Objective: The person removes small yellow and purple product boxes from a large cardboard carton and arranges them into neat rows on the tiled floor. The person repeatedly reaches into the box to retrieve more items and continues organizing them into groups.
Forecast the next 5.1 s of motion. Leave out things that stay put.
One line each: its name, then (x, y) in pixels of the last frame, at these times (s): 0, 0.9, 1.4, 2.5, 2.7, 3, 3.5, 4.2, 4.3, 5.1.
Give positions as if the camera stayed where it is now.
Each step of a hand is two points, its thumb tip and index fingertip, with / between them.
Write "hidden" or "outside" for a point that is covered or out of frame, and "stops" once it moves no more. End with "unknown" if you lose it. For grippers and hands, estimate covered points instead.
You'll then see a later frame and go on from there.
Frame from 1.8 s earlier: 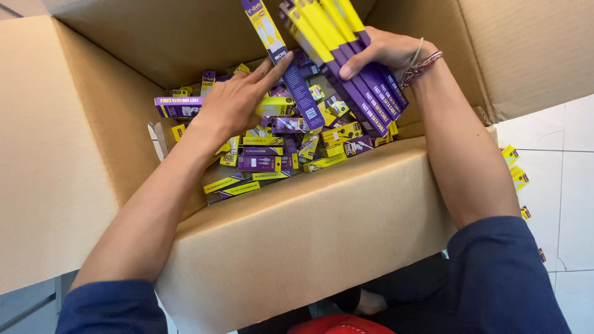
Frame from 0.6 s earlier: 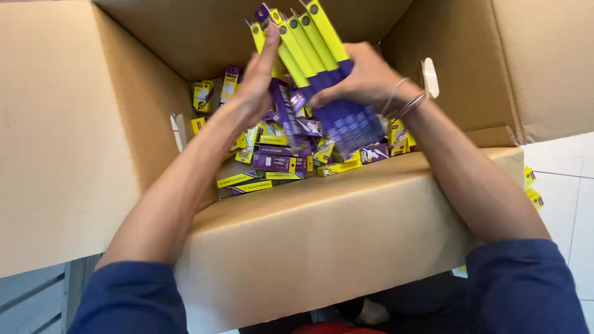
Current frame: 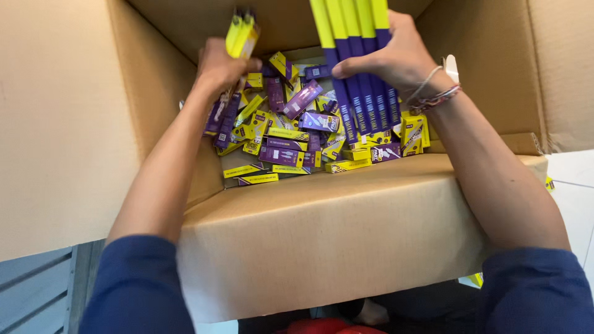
bundle of long yellow-purple USB cable boxes: (360, 60) (358, 61) (358, 69) (371, 46) (360, 53) (359, 53) (362, 53) (379, 72) (378, 74) (403, 53)
smaller bundle of long yellow-purple USB cable boxes: (232, 74) (251, 100) (285, 113) (295, 100) (304, 106) (306, 108) (306, 113) (293, 102) (285, 100) (302, 79)
left hand: (267, 68)/(246, 58) (273, 97)/(255, 86) (316, 100)/(309, 95) (315, 38)/(316, 74) (319, 40)/(335, 76) (323, 45)/(334, 82) (331, 52)/(330, 98) (329, 100)/(312, 93) (317, 100)/(304, 91) (328, 104)/(325, 80)
right hand: (335, 79)/(345, 36) (338, 87)/(344, 51) (340, 98)/(343, 70) (349, 63)/(351, 42) (342, 73)/(342, 50) (342, 73)/(342, 50) (335, 88)/(350, 62) (348, 109)/(363, 79) (348, 109)/(362, 80) (386, 86)/(399, 50)

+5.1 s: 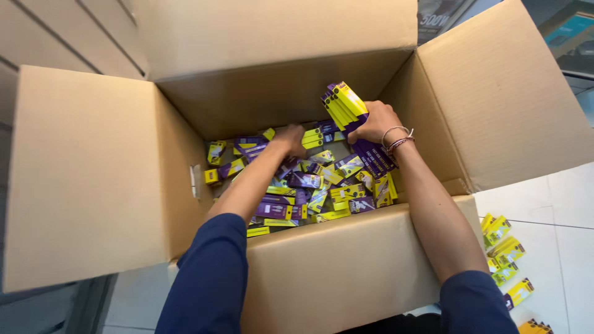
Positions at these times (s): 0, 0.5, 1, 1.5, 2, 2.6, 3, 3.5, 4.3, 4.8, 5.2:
bundle of long yellow-purple USB cable boxes: (357, 125) (362, 125) (360, 123) (330, 123) (318, 126) (324, 121) (327, 119) (335, 127) outside outside outside
smaller bundle of long yellow-purple USB cable boxes: (288, 145) (303, 140) (266, 149) (272, 146) (277, 142) (261, 128) (253, 121) (272, 130) outside outside outside
left hand: (309, 162)/(305, 145) (325, 147)/(328, 127) (290, 152)/(278, 139) (303, 135)/(291, 134) (302, 136)/(294, 131) (288, 124)/(275, 119) (279, 122)/(264, 116) (292, 142)/(284, 130) outside/(506, 321) outside outside
right hand: (349, 147)/(355, 123) (353, 143)/(358, 120) (344, 141)/(352, 127) (313, 150)/(319, 129) (299, 149)/(307, 130) (307, 142)/(317, 123) (307, 143)/(318, 123) (315, 151)/(326, 128) outside outside outside

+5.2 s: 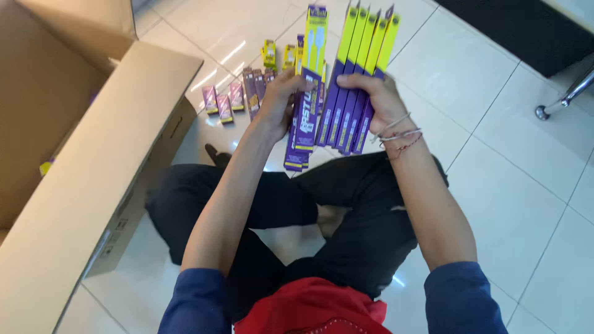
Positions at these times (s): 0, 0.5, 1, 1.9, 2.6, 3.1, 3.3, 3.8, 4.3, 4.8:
bundle of long yellow-purple USB cable boxes: (358, 82) (390, 85) (391, 103) (385, 109) (382, 103) (381, 98) stops
smaller bundle of long yellow-purple USB cable boxes: (308, 88) (343, 84) (374, 95) (373, 97) (370, 101) (371, 94) stops
single long yellow-purple USB cable box: hidden hidden hidden hidden hidden hidden hidden hidden (381, 91) (400, 102)
left hand: (319, 89)/(316, 72) (353, 81)/(344, 71) (385, 87)/(371, 84) (379, 94)/(366, 84) (374, 93)/(364, 86) (374, 92)/(368, 83) (376, 93)/(370, 81) (376, 89)/(366, 84) stops
right hand: (334, 81)/(343, 70) (373, 87)/(381, 81) (381, 108)/(389, 104) (376, 111)/(386, 108) (374, 103)/(374, 105) (373, 89)/(376, 99) (378, 90)/(380, 96) (380, 82)/(383, 88) (380, 81)/(378, 87) (404, 89)/(398, 95)

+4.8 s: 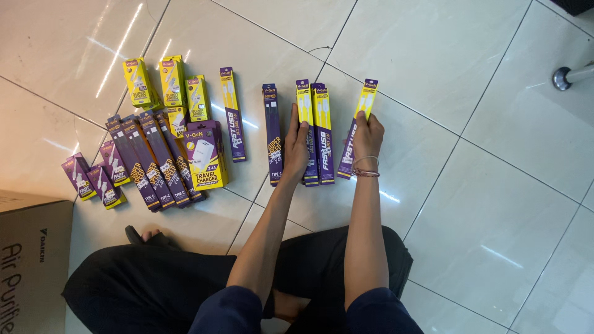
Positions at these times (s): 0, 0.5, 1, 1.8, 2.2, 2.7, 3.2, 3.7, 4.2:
single long yellow-purple USB cable box: (357, 128) (333, 130) (343, 129) (322, 129) (330, 131) (331, 131) (331, 133) (330, 134) (328, 140)
left hand: (309, 130)/(297, 109) (310, 129)/(296, 109) (308, 130)/(297, 108) (306, 123)/(310, 105) (312, 130)/(298, 104) (309, 133)/(293, 111) (305, 132)/(296, 109) (305, 132)/(292, 110) (304, 128)/(294, 103)
right hand: (361, 110)/(354, 115) (336, 115)/(340, 109) (334, 112)/(345, 111) (314, 117)/(327, 114) (321, 121)/(330, 112) (333, 116)/(334, 106) (328, 111)/(335, 109) (322, 128)/(331, 110) (347, 110)/(338, 112)

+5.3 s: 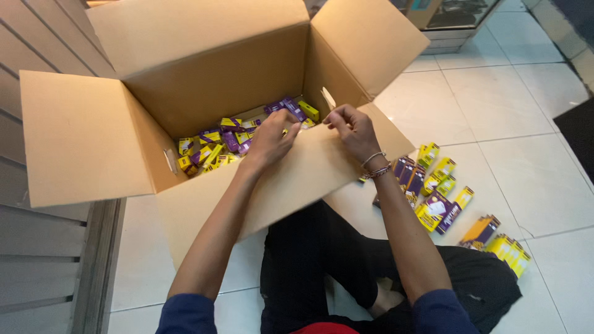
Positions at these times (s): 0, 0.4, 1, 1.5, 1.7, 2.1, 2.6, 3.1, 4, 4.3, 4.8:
yellow earphone box: hidden hidden hidden hidden hidden hidden hidden (242, 148) (252, 111) (249, 110) (245, 110)
long purple Fast USB box: hidden hidden hidden hidden hidden hidden hidden hidden (280, 121) (280, 121) (289, 131)
left hand: (300, 130)/(296, 127) (273, 141)/(278, 148) (221, 161)/(221, 158) (216, 154)/(221, 144) (215, 161)/(220, 142) (225, 153)/(225, 154) (236, 167)/(244, 158) (237, 154)/(237, 155) (245, 104)/(241, 102) (244, 100)/(244, 104) (243, 96)/(243, 103)
right hand: (330, 118)/(328, 122) (282, 91)/(280, 90) (267, 129)/(266, 131) (273, 129)/(280, 132) (274, 128)/(279, 131) (282, 138)/(286, 141) (291, 149)/(289, 146) (291, 142)/(292, 144) (254, 117)/(258, 114) (252, 113)/(255, 112) (269, 134)/(266, 129)

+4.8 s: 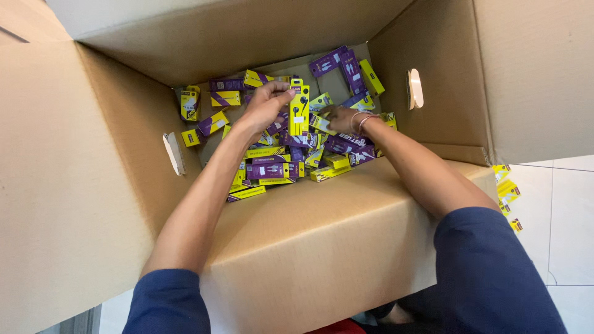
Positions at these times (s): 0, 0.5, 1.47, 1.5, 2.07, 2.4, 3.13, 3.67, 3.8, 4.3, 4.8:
yellow earphone box: (299, 109) (297, 110) (294, 116) (293, 114) (293, 122) (298, 122) (299, 122) (298, 119) (298, 118) (298, 119) (293, 123)
long purple Fast USB box: (351, 138) (345, 87) (326, 112) stops
small yellow charger box: hidden hidden (335, 119) (330, 117) (353, 111) stops
small yellow-green product box: hidden hidden hidden hidden hidden hidden hidden hidden (331, 152) (336, 135) (302, 94)
left hand: (301, 89)/(296, 88) (291, 95)/(289, 90) (292, 99)/(299, 103) (291, 98)/(298, 102) (293, 105)/(296, 107) (299, 108)/(298, 107) (296, 105)/(298, 105) (295, 103)/(296, 101) (294, 103)/(294, 100) (294, 101)/(299, 104) (290, 106)/(295, 106)
right hand: (321, 134)/(315, 117) (332, 84)/(342, 80) (337, 115)/(339, 111) (333, 113)/(337, 113) (359, 114)/(366, 115) (361, 125)/(372, 119) (366, 126)/(374, 122) (328, 171)/(340, 160) (330, 151)/(336, 157) (338, 129)/(326, 139) (306, 187)/(318, 168)

